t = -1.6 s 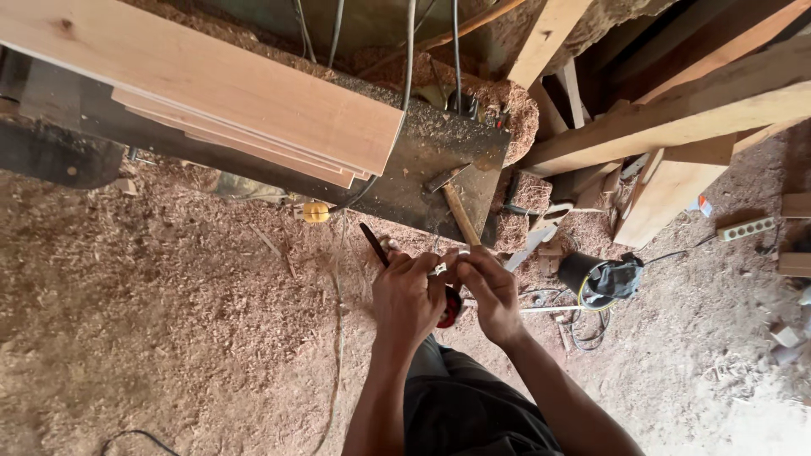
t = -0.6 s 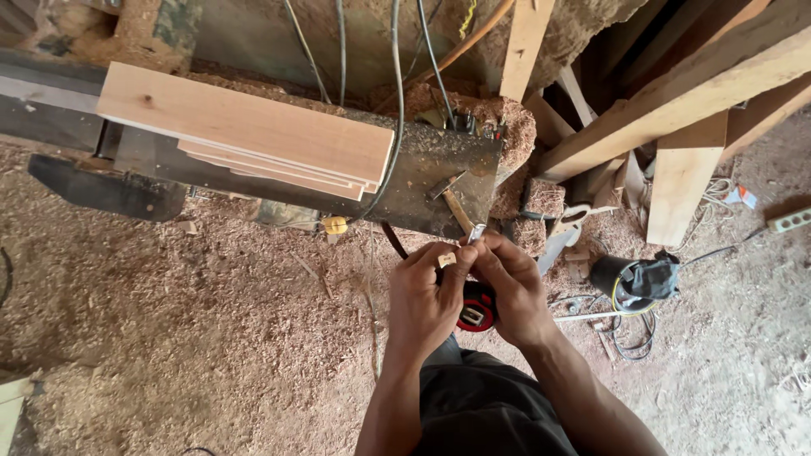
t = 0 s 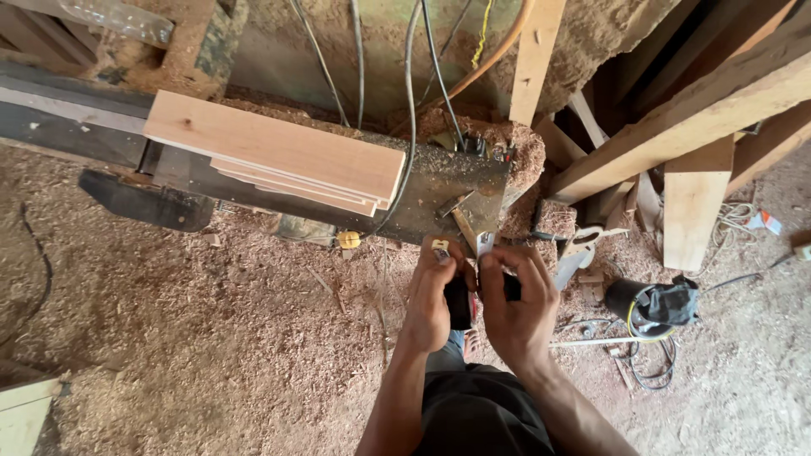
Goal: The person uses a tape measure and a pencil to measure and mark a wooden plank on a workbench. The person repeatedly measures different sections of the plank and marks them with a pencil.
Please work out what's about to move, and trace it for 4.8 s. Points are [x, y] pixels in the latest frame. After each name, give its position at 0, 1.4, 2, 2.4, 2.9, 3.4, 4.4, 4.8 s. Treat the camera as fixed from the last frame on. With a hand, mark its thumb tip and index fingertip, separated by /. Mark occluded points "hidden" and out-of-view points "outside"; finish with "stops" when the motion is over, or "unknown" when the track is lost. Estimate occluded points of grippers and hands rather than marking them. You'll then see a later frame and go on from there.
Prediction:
large red and black tape measure: [460, 301] [447, 298] [451, 291] [454, 291] [458, 286] [470, 280] [406, 282] [376, 261]
small black tape measure: [507, 286] [497, 290] [503, 285] [497, 289] [498, 293] [529, 287] hidden hidden
left hand: [449, 258]/[462, 249] [440, 255]/[438, 254] [484, 259]/[471, 253] [483, 254]/[471, 251] [487, 251]/[476, 251] [497, 249]/[492, 245] [391, 223]/[405, 225] [344, 211]/[365, 215]
right hand: [490, 260]/[490, 259] [472, 257]/[479, 248] [486, 260]/[480, 256] [491, 257]/[489, 249] [491, 258]/[490, 252] [501, 253]/[504, 247] [455, 180]/[456, 178] [436, 157]/[437, 154]

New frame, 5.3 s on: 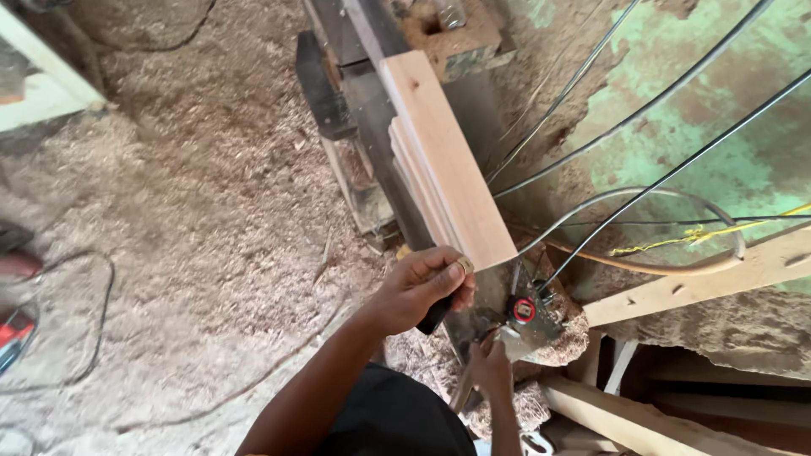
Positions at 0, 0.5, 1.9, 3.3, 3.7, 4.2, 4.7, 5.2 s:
large red and black tape measure: [435, 313] [407, 339] hidden hidden hidden [430, 357] [427, 351] [407, 362]
hammer with wooden handle: [471, 371] [528, 363] [557, 404] [562, 447] [512, 439] outside [552, 436] [563, 386]
left hand: [456, 268]/[466, 284] [432, 325]/[435, 337] [466, 334]/[468, 331] [445, 321]/[458, 330] [443, 315]/[451, 328] [433, 318]/[449, 330] [444, 319]/[448, 326] [417, 302]/[428, 310]
right hand: [475, 339]/[490, 343] [497, 318]/[502, 315] [551, 360]/[541, 322] [540, 366]/[532, 363] [516, 371]/[514, 357] [510, 369]/[512, 355] [524, 364]/[518, 338] [549, 346]/[527, 344]

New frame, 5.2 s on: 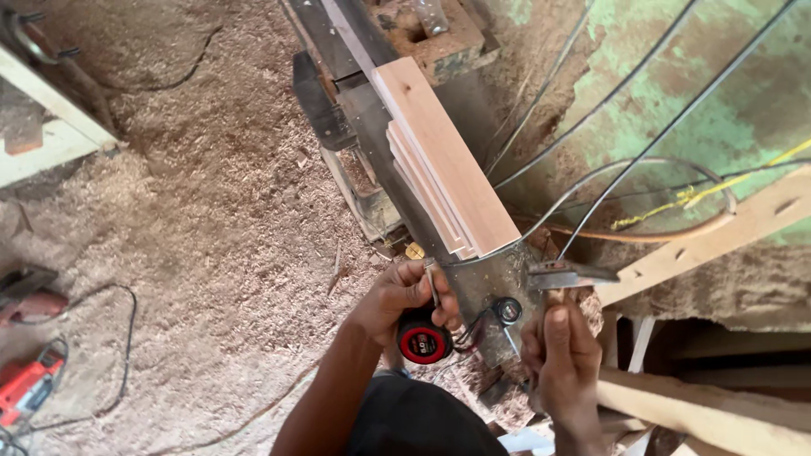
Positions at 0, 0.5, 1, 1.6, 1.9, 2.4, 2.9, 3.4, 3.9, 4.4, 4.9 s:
large red and black tape measure: [423, 339] [405, 332] [434, 333] [427, 370] [431, 381] [439, 367] [447, 352] [455, 338] [446, 338] [431, 341] [420, 336]
hammer with wooden handle: [555, 301] [528, 299] [541, 300] [531, 300] [510, 306] [521, 319] [548, 320] [603, 312] [599, 306] [527, 336] [506, 329]
left hand: [427, 283]/[438, 289] [412, 277]/[416, 289] [443, 279]/[448, 296] [450, 311]/[453, 328] [460, 320]/[457, 342] [483, 312]/[484, 329] [483, 329]/[480, 352] [476, 333]/[470, 355] [468, 333]/[460, 351] [453, 337]/[455, 353] [444, 331]/[441, 343]
right hand: [557, 313]/[536, 314] [516, 316]/[509, 295] [520, 316]/[518, 307] [501, 309]/[506, 316] [483, 317]/[501, 335] [500, 315]/[511, 329] [555, 335]/[549, 302] [575, 334]/[557, 317] [573, 325]/[557, 320] [534, 353]/[524, 348] [524, 339]/[512, 336]

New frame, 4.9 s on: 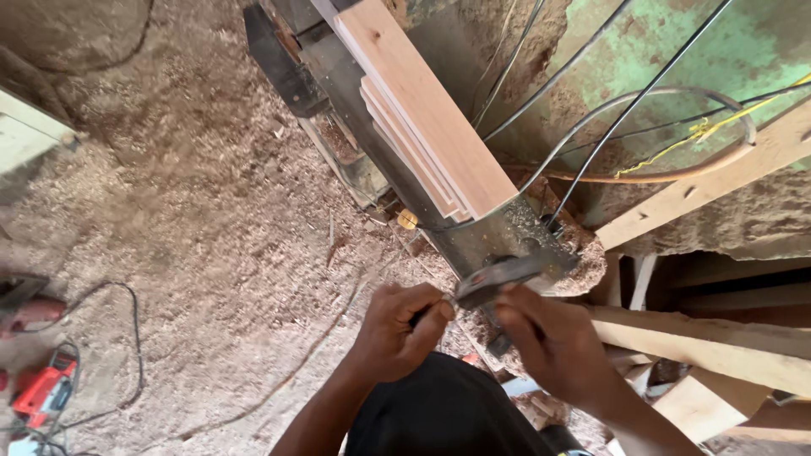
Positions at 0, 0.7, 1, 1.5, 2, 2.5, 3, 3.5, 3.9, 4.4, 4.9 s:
large red and black tape measure: [418, 317] [447, 304] [461, 295] [437, 345] [487, 384] [502, 402] [518, 394] [507, 381] [480, 410] hidden hidden
hammer with wooden handle: [509, 298] [487, 295] [477, 297] [453, 392] [489, 454] outside outside [518, 454] [507, 391] [659, 386] [630, 370]
left hand: [443, 309]/[442, 321] [430, 272]/[438, 251] [445, 287]/[437, 251] [416, 301]/[435, 285] [481, 371]/[471, 340] [497, 391]/[482, 344] [492, 357]/[504, 334] [491, 342]/[514, 317] [457, 340]/[491, 344] [498, 399]/[501, 386] [496, 394]/[496, 389]
right hand: [530, 306]/[517, 303] [436, 321]/[462, 278] [441, 311]/[451, 277] [471, 313]/[432, 337] [470, 342]/[472, 398] [491, 358]/[485, 418] [520, 369]/[503, 424] [522, 359]/[487, 391] [489, 376]/[479, 369] [630, 393]/[596, 374] [624, 387]/[608, 363]

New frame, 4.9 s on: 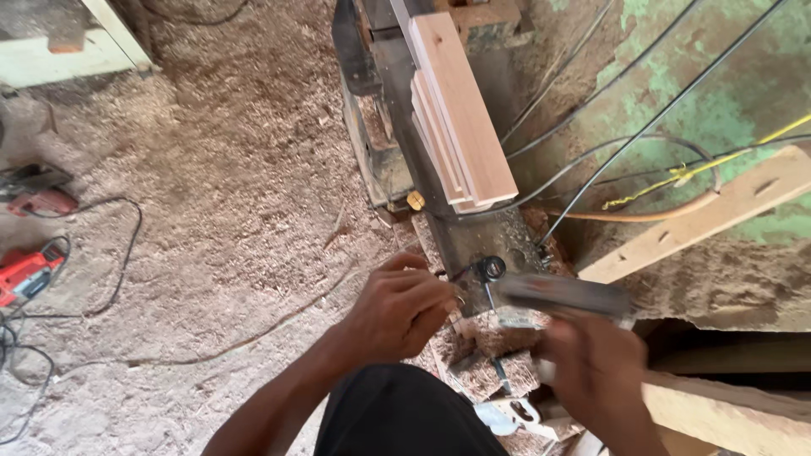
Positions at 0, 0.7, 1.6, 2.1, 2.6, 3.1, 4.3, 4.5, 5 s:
large red and black tape measure: hidden hidden hidden hidden hidden hidden [378, 324] [356, 301] [318, 298]
hammer with wooden handle: [566, 314] [540, 330] [611, 332] [592, 326] [544, 315] [532, 293] [441, 323] [417, 314] [411, 298]
left hand: [451, 303]/[452, 305] [463, 305]/[460, 324] [463, 318]/[459, 315] [465, 312]/[465, 310] [453, 303]/[458, 305] [444, 295]/[426, 311] [362, 246]/[384, 258] [336, 239]/[367, 236] [304, 274]/[306, 267]
right hand: [558, 323]/[550, 309] [528, 337]/[529, 346] [599, 340]/[580, 330] [574, 341]/[566, 335] [545, 335]/[537, 338] [534, 313]/[521, 305] [398, 323]/[424, 306] [372, 310]/[407, 291] [411, 270]/[404, 274]

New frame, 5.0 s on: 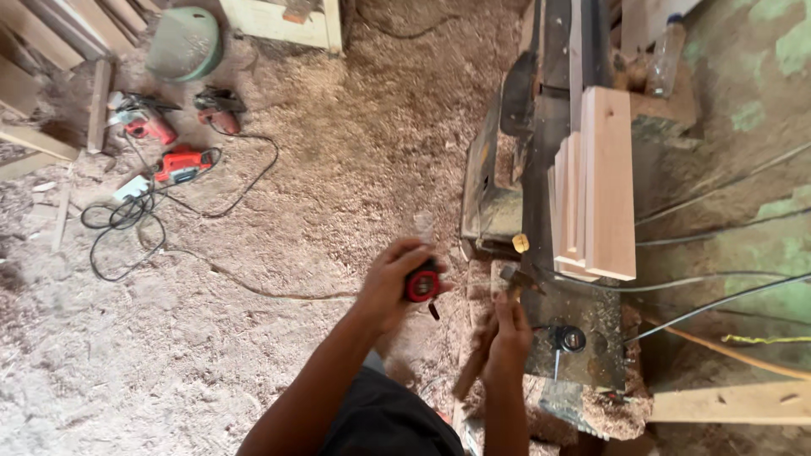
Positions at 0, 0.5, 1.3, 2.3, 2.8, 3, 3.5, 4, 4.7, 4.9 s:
large red and black tape measure: [422, 281] [342, 310] outside outside outside outside outside outside outside outside
left hand: [421, 255]/[424, 251] [329, 285]/[344, 284] outside outside outside outside outside outside outside outside
right hand: [504, 300]/[494, 301] [538, 313]/[553, 314] outside outside outside outside outside outside outside outside

